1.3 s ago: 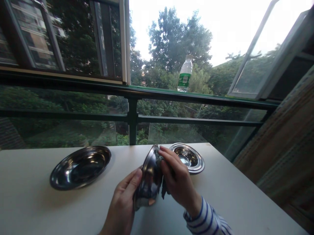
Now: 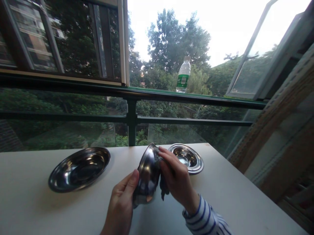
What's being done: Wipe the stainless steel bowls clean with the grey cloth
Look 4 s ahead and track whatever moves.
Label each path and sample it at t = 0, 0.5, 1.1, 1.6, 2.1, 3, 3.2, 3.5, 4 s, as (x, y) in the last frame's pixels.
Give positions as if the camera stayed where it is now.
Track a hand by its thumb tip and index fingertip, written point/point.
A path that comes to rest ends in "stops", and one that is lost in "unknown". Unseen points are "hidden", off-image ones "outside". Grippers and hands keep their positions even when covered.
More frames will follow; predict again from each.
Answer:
grey cloth: (163, 183) (160, 186) (162, 179) (150, 180) (157, 186) (165, 185) (147, 176) stops
left hand: (141, 170)/(147, 171) (139, 168)/(145, 170) (136, 168)/(141, 168) (137, 168)/(143, 171) (136, 169)/(142, 170) (143, 177)/(148, 182) (144, 178)/(148, 184) (144, 179)/(148, 183) (143, 175)/(148, 179)
right hand: (160, 170)/(154, 159) (158, 173)/(152, 164) (160, 169)/(154, 160) (155, 180)/(147, 169) (157, 175)/(149, 165) (160, 171)/(152, 161) (154, 179)/(145, 169) stops

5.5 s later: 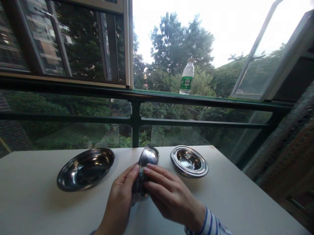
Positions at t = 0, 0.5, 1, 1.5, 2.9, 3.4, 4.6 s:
deep stainless steel bowl: (145, 167) (146, 164) (149, 176) (149, 179) (150, 185) (153, 184) (147, 165)
grey cloth: (142, 181) (141, 183) (156, 179) (153, 178) (151, 183) (170, 186) (150, 180)
left hand: (142, 166)/(146, 167) (139, 168)/(143, 164) (142, 174)/(146, 167) (143, 176)/(148, 170) (148, 177)/(151, 174) (147, 176)/(151, 174) (139, 170)/(145, 171)
right hand: (153, 194)/(143, 186) (149, 200)/(139, 193) (161, 183)/(152, 170) (161, 184)/(152, 173) (159, 184)/(150, 173) (163, 175)/(155, 165) (149, 203)/(138, 195)

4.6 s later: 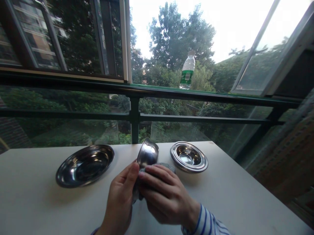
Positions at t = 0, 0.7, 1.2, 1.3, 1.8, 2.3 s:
deep stainless steel bowl: (146, 161) (150, 173) (153, 176) (151, 176) (155, 178) (154, 177)
grey cloth: (150, 176) (168, 173) (170, 173) (154, 175) (177, 179) (173, 180)
left hand: (139, 166)/(145, 166) (143, 168)/(150, 170) (146, 172)/(153, 169) (147, 173)/(153, 170) (149, 175)/(155, 171) (150, 175)/(156, 172)
right hand: (149, 198)/(138, 191) (166, 167)/(160, 156) (169, 169)/(162, 159) (164, 179)/(156, 168) (172, 163)/(164, 158) (171, 167)/(162, 163)

